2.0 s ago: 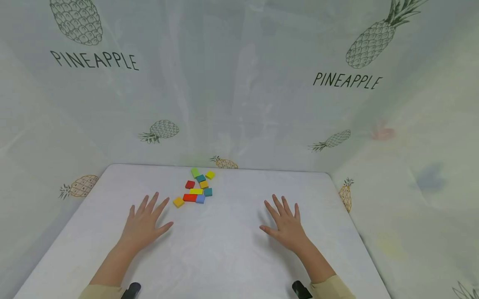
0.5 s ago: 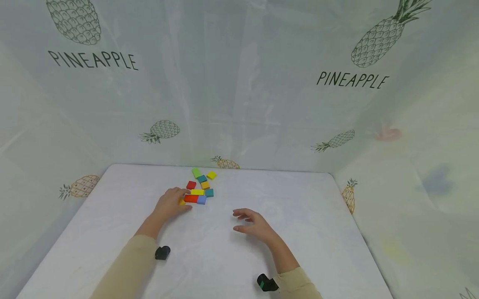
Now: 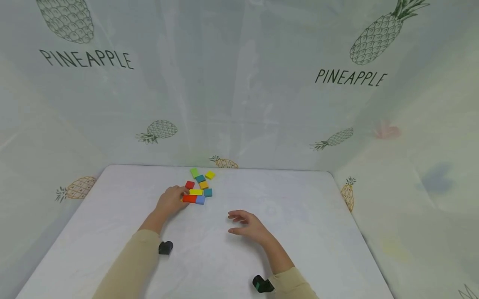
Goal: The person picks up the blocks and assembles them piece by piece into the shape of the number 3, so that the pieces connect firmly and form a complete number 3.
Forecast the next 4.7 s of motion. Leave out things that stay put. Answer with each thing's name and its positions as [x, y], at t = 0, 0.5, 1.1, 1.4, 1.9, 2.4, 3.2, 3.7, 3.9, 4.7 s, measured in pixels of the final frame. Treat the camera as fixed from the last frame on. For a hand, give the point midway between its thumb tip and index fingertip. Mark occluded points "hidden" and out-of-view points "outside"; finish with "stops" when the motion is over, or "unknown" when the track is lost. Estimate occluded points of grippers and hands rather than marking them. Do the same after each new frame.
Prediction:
long red rectangular block: [190, 199] [190, 199] [198, 197] [208, 205] [222, 218] [226, 224] stops
left hand: [187, 202] [187, 203] [195, 202] [205, 209] [220, 222] [225, 228] [224, 228] stops
right hand: [229, 225] [228, 224] [234, 219] [239, 218] [239, 221] [237, 227] [234, 230] [234, 229] [234, 229] [230, 210]

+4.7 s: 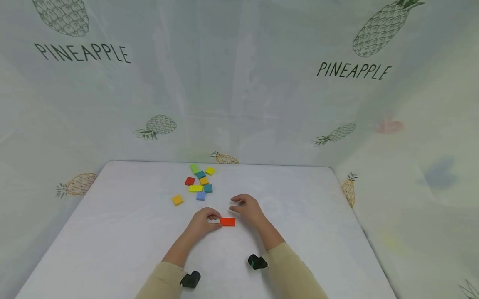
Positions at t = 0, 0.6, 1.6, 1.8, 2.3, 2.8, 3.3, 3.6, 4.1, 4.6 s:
yellow square block: [210, 171] [210, 171] [210, 172] [211, 171] [211, 171] [216, 176] [222, 180] [227, 186] [234, 199] [238, 210]
right hand: [230, 207] [221, 189] [209, 176] [209, 175] [210, 175] [216, 177] [223, 183] [227, 188] [234, 203] [239, 216]

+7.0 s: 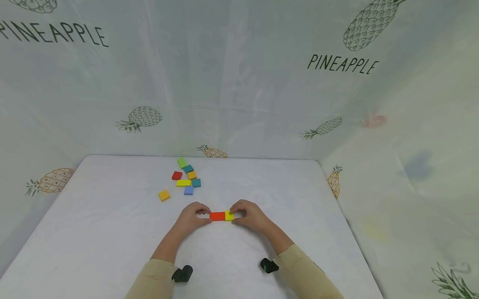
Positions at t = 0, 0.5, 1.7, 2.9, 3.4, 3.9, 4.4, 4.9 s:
teal square block: [196, 183] [196, 183] [196, 183] [199, 184] [208, 188] [219, 191] [226, 198] [233, 203]
right hand: [231, 220] [224, 206] [202, 186] [201, 185] [211, 190] [222, 193] [231, 200] [236, 206]

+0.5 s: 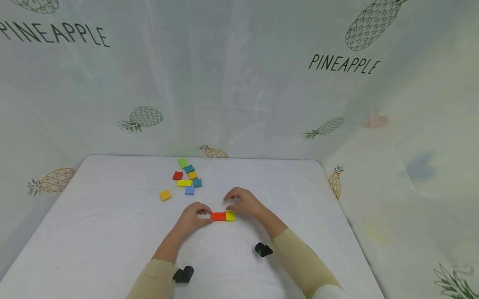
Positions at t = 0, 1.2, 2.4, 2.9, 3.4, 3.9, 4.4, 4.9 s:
teal square block: [197, 183] [197, 183] [200, 184] [209, 188] [220, 191] [227, 198] [233, 203] [234, 205]
right hand: [225, 206] [203, 186] [202, 185] [211, 190] [223, 193] [231, 201] [237, 206] [238, 209]

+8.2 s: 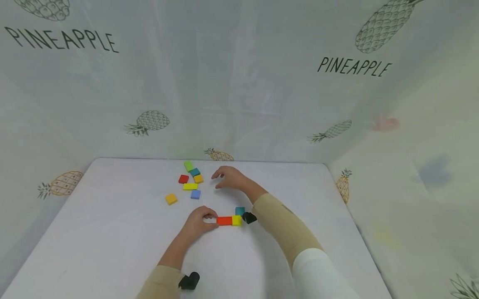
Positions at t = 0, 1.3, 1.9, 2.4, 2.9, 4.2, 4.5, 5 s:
orange square block: [198, 179] [198, 178] [203, 183] [216, 190] [231, 198] [247, 223] [245, 226] [244, 230]
right hand: [213, 185] [200, 179] [205, 184] [218, 191] [234, 200] [250, 227] [248, 231] [247, 234]

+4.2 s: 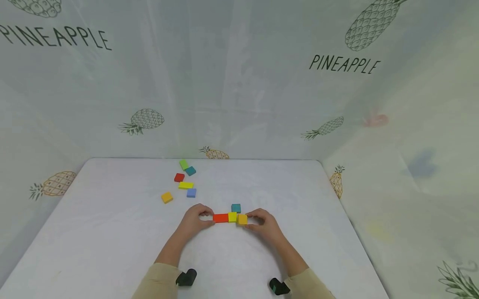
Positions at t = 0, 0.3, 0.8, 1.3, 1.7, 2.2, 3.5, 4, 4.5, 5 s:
left hand: [214, 221] [214, 221] [214, 221] [214, 221] [214, 221] [214, 221] [214, 221] [206, 216] [188, 217] [172, 218]
right hand: [246, 224] [244, 227] [243, 231] [242, 230] [242, 230] [242, 230] [242, 227] [234, 213] [208, 206] [193, 197]

